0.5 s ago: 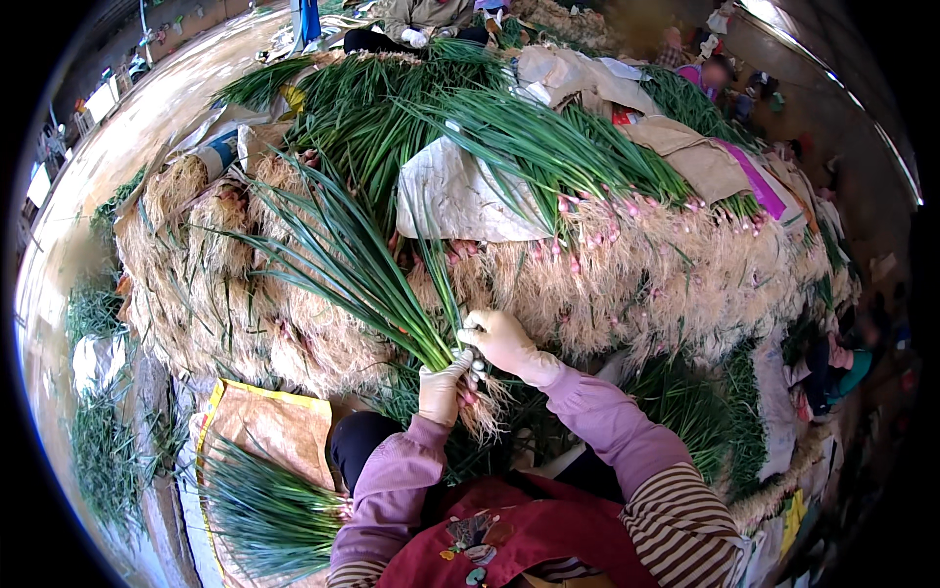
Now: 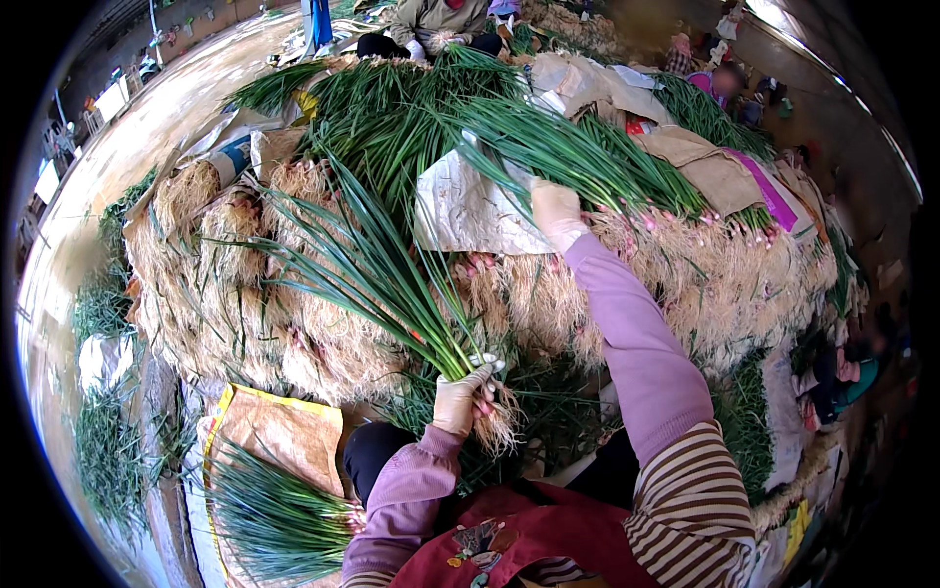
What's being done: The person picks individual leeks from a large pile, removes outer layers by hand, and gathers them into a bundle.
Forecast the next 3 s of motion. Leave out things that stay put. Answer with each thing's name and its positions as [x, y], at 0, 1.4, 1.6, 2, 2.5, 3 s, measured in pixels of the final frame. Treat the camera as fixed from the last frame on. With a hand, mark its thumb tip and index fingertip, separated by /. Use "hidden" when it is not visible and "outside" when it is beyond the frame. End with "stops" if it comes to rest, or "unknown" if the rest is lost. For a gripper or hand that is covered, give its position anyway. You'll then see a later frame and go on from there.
bundle of green leeks: [414, 309] [439, 325] [437, 324] [442, 327] [450, 333] [454, 333]
single green leek: [517, 187] [507, 324] [497, 329] [503, 334] stops
left hand: [487, 364]/[493, 362] [499, 374]/[498, 377] [496, 374]/[498, 386] [499, 387]/[506, 390] [495, 387]/[507, 379] [503, 392]/[509, 390]
right hand: [536, 193]/[541, 193] [525, 366]/[530, 366] [515, 367]/[517, 366] [501, 363]/[502, 366] [499, 384]/[485, 383] [510, 392]/[503, 378]

